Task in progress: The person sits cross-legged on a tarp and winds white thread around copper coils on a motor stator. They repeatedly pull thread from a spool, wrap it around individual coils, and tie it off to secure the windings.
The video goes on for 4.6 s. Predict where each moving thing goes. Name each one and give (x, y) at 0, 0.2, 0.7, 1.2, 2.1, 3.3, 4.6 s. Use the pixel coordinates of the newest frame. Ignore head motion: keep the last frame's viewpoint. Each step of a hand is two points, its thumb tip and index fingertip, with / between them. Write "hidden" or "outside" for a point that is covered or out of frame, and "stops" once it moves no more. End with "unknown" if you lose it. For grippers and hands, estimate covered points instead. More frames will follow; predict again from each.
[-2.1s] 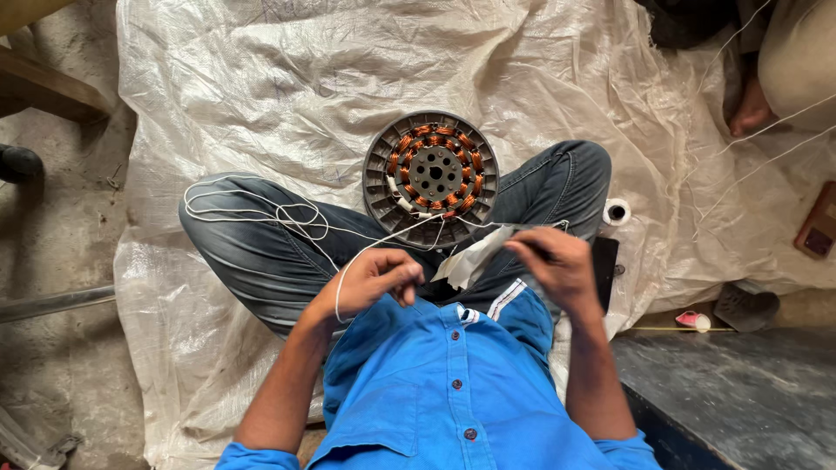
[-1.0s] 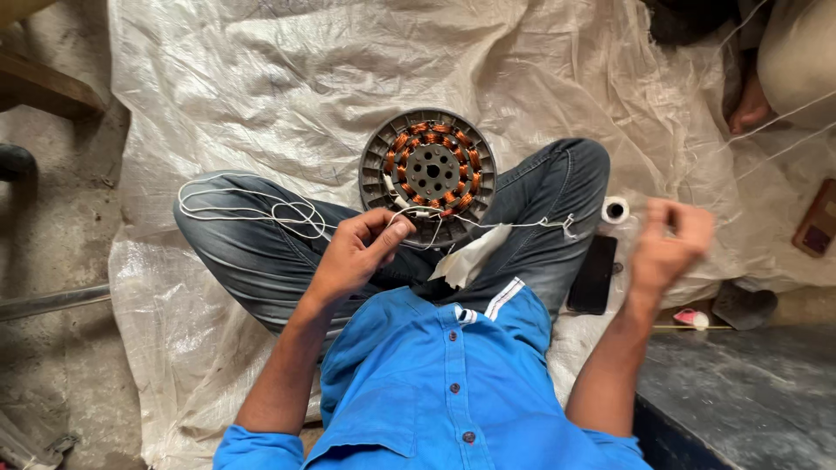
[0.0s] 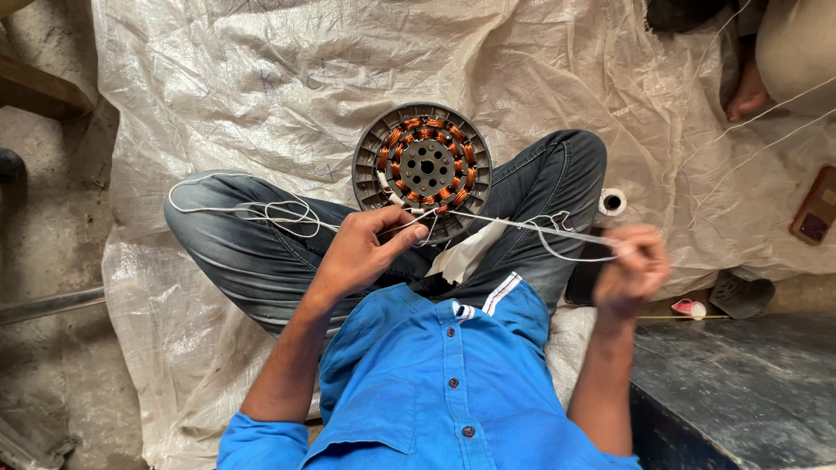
long white thread: (425, 217) (415, 213) (433, 218) (451, 233) (502, 298) (476, 279) (501, 298)
left hand: (421, 233)/(414, 232) (419, 227)/(415, 228) (411, 214)/(417, 215) (425, 231)/(424, 232) (418, 240)/(425, 240) (415, 194)/(431, 195) (424, 221)/(423, 211)
right hand: (625, 249)/(624, 247) (618, 216)/(637, 205) (446, 258)/(457, 249) (546, 240)/(565, 245) (502, 258)/(521, 239) (439, 240)/(442, 229) (431, 190)/(431, 178)

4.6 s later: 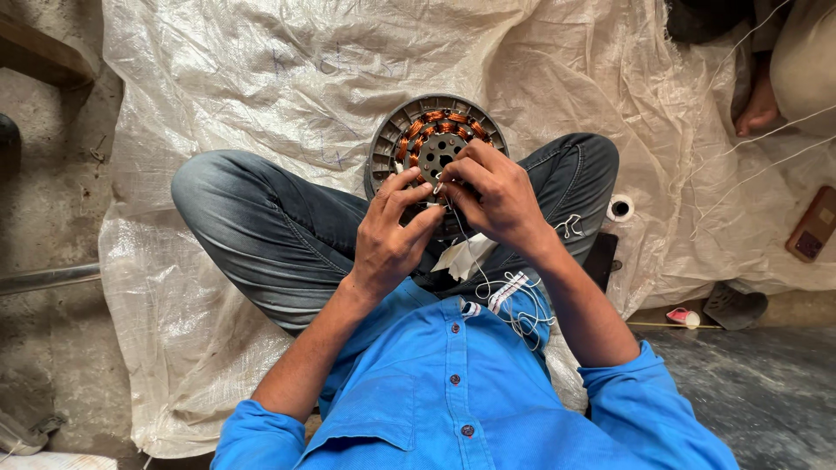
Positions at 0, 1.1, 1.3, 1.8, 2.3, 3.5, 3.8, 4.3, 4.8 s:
long white thread: (512, 300) (519, 324) (502, 313) (532, 291) (537, 294) (541, 293) (537, 298) (523, 312) (507, 312)
left hand: (437, 219)/(438, 209) (444, 222)/(448, 204) (445, 219)/(446, 202) (435, 221)/(453, 205) (447, 213)/(443, 203) (447, 219)/(449, 200) (444, 243)/(462, 232) (459, 309)/(484, 293) (482, 277)/(483, 266)
right hand: (447, 188)/(447, 177) (515, 258)/(527, 245) (457, 240)/(476, 223) (455, 245)/(456, 235) (451, 260)/(443, 252) (454, 257)/(443, 253) (450, 265)/(450, 257) (605, 222)/(610, 220) (494, 261)/(486, 243)

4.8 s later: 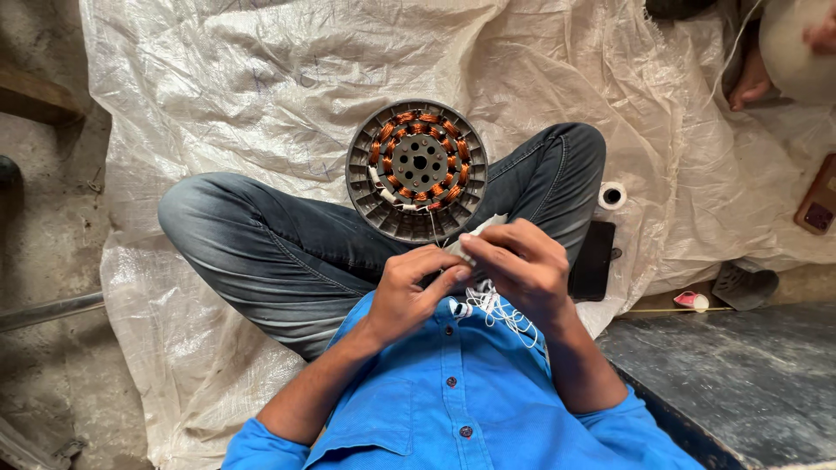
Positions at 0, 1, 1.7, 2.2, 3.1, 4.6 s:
thin copper wire needle: hidden (459, 222) (446, 194) (443, 184) (433, 185) hidden
left hand: (467, 273)/(469, 262) (436, 246)/(426, 220) (414, 227)/(409, 212) (422, 229)/(419, 217) (434, 227)/(430, 209) (443, 307)/(462, 302)
right hand: (480, 256)/(469, 239) (486, 222)/(489, 215) (466, 193)/(476, 191) (461, 178)/(470, 180) (436, 172)/(441, 166) (527, 288)/(526, 277)

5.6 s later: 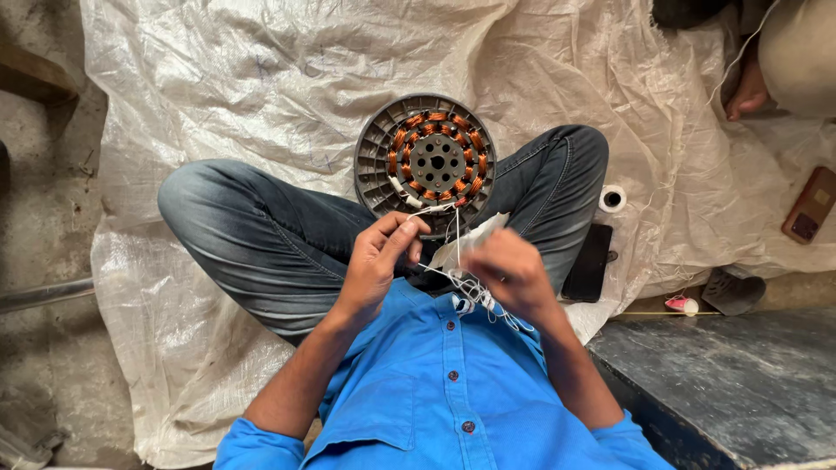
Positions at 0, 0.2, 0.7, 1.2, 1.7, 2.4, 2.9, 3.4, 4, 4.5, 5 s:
long white thread: (468, 287) (463, 282) (466, 269) (509, 209) (573, 207) (575, 208) (530, 212) (547, 238) (506, 217) (476, 204) (465, 195)
left hand: (411, 226)/(427, 233) (417, 230)/(432, 235) (426, 240)/(442, 250) (422, 240)/(438, 248) (414, 238)/(430, 248) (417, 244)/(432, 253) (410, 273)/(437, 257) (419, 225)/(449, 227) (449, 215)/(440, 201) (429, 224)/(426, 209) (427, 224)/(434, 212)
right hand: (468, 270)/(472, 262) (649, 239)/(628, 238) (483, 238)/(496, 222) (641, 192)/(655, 188) (738, 210)/(714, 215) (734, 205)/(730, 203) (584, 217)/(580, 220) (458, 226)/(456, 217) (470, 226)/(475, 219) (442, 207)/(440, 196) (429, 184)/(434, 174)

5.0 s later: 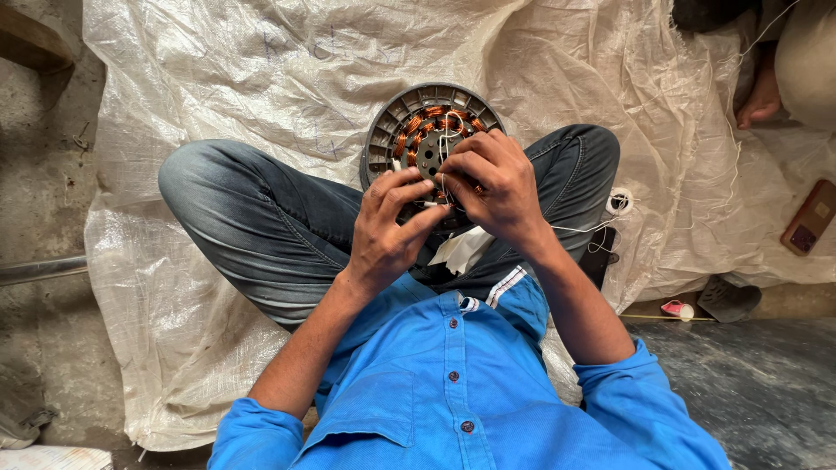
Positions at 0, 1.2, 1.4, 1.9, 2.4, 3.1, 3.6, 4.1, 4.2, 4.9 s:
long white thread: (477, 193) (456, 279) (526, 302) (524, 281) (540, 280) (537, 280) (535, 281) (514, 244) (502, 232) (421, 203)
left hand: (436, 220)/(444, 209) (435, 222)/(449, 205) (433, 222)/(446, 207) (436, 216)/(445, 198) (445, 212)/(442, 204) (443, 211)/(441, 202) (434, 218)/(441, 205) (442, 273)/(451, 253) (445, 270)/(453, 247) (269, 225)/(271, 217)
right hand: (441, 180)/(447, 169) (477, 302)/(478, 296) (551, 293)/(566, 281) (445, 251)/(454, 243) (438, 263)/(434, 263) (451, 264)/(445, 261) (445, 276)/(442, 269) (621, 229)/(613, 240) (570, 226)/(566, 226) (624, 171)/(624, 175)

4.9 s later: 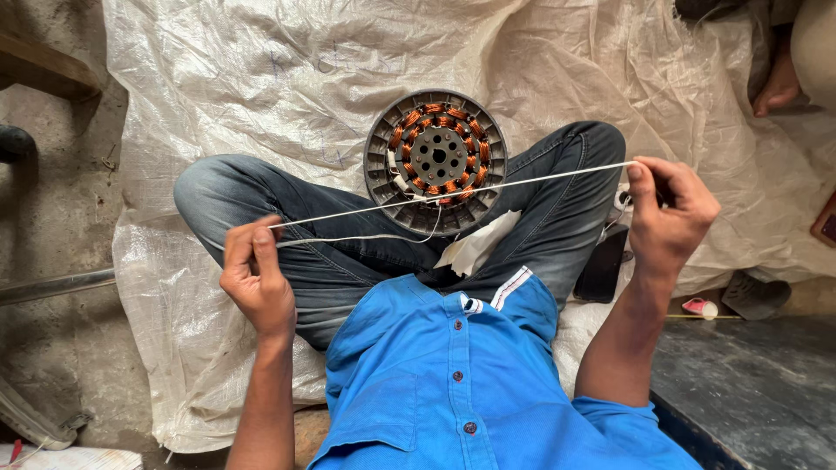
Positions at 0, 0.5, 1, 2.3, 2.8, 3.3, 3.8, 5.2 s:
long white thread: (418, 201) (400, 248) (311, 229) (272, 209) (278, 208) (270, 207) (272, 209) (286, 212)
thin copper wire needle: hidden hidden hidden hidden hidden (488, 231) (507, 203) hidden
left hand: (273, 229)/(275, 221) (365, 269)/(367, 266) (437, 283)/(439, 239) (455, 294)/(465, 247) (312, 217)/(296, 201) (362, 223)/(369, 225) (226, 206)/(243, 217) (469, 294)/(479, 309)
right hand: (624, 160)/(624, 164) (473, 261)/(470, 247) (451, 266)/(456, 255) (459, 269)/(466, 257) (475, 250)/(479, 241) (488, 237)/(487, 229) (539, 208)/(543, 199) (591, 216)/(581, 209)

